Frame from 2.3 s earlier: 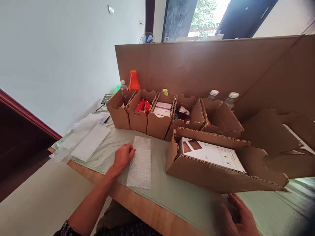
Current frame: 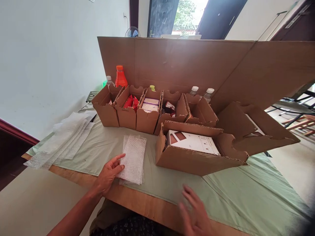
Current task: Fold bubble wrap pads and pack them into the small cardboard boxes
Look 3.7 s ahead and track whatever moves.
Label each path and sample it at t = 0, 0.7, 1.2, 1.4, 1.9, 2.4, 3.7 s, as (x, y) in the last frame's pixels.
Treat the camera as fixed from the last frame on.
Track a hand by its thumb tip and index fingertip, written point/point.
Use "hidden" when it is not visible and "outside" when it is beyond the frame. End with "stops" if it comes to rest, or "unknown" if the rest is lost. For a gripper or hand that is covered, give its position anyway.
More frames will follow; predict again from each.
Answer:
white bubble wrap pad: (133, 159) (131, 163) (133, 161) (133, 160) (132, 156) (133, 155) (152, 200)
left hand: (127, 165)/(126, 155) (116, 182)/(119, 168) (122, 168)/(126, 163) (123, 165)/(124, 159) (123, 164)/(123, 154) (118, 159)/(118, 153) (145, 211)/(153, 199)
right hand: (182, 205)/(181, 192) (144, 179)/(134, 171) (137, 171)/(136, 172) (141, 168)/(140, 163) (135, 169)/(129, 163) (137, 163)/(134, 156) (164, 212)/(153, 193)

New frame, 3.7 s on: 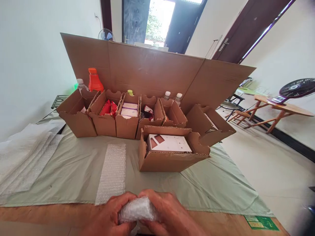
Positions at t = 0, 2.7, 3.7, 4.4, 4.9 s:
white bubble wrap pad: (137, 210) (150, 146) (153, 141) (150, 148) (173, 163)
left hand: (131, 226)/(139, 209) (143, 160)/(140, 143) (143, 159)/(143, 142) (144, 160)/(146, 144) (144, 163)/(139, 145)
right hand: (150, 221)/(137, 204) (140, 140)/(150, 152) (148, 142)/(158, 146) (153, 153)/(157, 158) (221, 146)/(217, 142)

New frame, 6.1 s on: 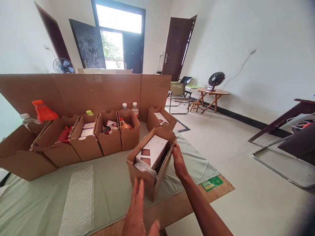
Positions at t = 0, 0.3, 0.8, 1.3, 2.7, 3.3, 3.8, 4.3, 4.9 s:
clear bubble wrap pad: (79, 200) (79, 200) (79, 200) (79, 200) (79, 200) (79, 200) (79, 200) (81, 201) (36, 213)
cardboard box with white carton: (152, 161) (149, 155) (154, 149) (155, 149) (157, 145) (147, 126) stops
left hand: (154, 215)/(142, 179) (162, 217)/(155, 180) (164, 208)/(164, 179) unknown
right hand: (174, 147)/(170, 139) (166, 137)/(164, 129) (167, 134)/(159, 130) (167, 139)/(161, 133) unknown

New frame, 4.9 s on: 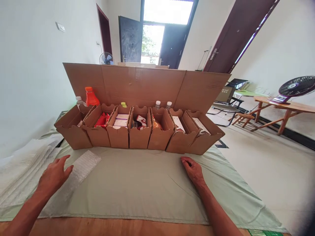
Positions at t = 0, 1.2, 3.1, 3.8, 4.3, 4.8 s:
clear bubble wrap pad: (74, 178) (69, 181) (69, 181) (90, 173) (125, 184) (124, 185)
cardboard box with orange snack bag: (160, 130) (159, 129) (169, 149) stops
left hand: (71, 163)/(70, 158) (92, 187)/(92, 181) (128, 174)/(129, 162) (85, 173)/(83, 178) (117, 186)/(117, 177) (109, 205)/(116, 196)
right hand: (183, 159)/(180, 160) (160, 133)/(157, 132) (188, 190)/(187, 183) unknown

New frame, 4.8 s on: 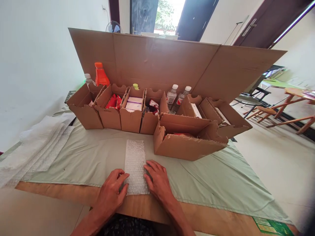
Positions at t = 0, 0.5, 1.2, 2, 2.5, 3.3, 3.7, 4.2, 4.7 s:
clear bubble wrap pad: (135, 167) (135, 166) (136, 166) (136, 168) (135, 172) (136, 178) (134, 185) (153, 202) hidden
left hand: (124, 183)/(129, 176) (123, 196)/(130, 181) (123, 195)/(131, 183) (123, 180)/(126, 175) (124, 189)/(129, 184) (127, 180)/(130, 175) (132, 186)/(134, 180) (150, 203)/(151, 199) (165, 146)/(175, 146)
right hand: (149, 175)/(144, 168) (148, 186)/(142, 184) (145, 185)/(137, 186) (147, 183)/(144, 173) (141, 187)/(136, 184) (144, 191)/(137, 182) (140, 191)/(136, 186) (158, 205)/(159, 204) unknown

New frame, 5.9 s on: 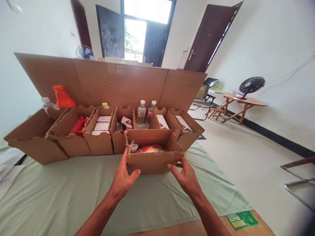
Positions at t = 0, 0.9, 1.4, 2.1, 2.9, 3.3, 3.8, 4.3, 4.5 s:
cardboard box with orange snack bag: (154, 152) (165, 174) (165, 162) (162, 155) (162, 152) (153, 142) (145, 127) stops
cardboard box with dark snack packets: (122, 128) (122, 128) (122, 128) (122, 128) (122, 128) (122, 128) (122, 128) (125, 127) (127, 141)
left hand: (136, 168)/(126, 148) (136, 175)/(135, 154) (138, 157)/(134, 142) (142, 159)/(140, 143) (144, 165)/(145, 146) (140, 166)/(142, 149) (111, 208)/(119, 198) unknown
right hand: (171, 164)/(173, 156) (182, 208)/(190, 194) (176, 199)/(182, 183) (164, 201)/(167, 185) (158, 203)/(160, 186) (151, 187)/(148, 167) (145, 159)/(142, 148) (126, 136)/(125, 134) (132, 154)/(129, 156)

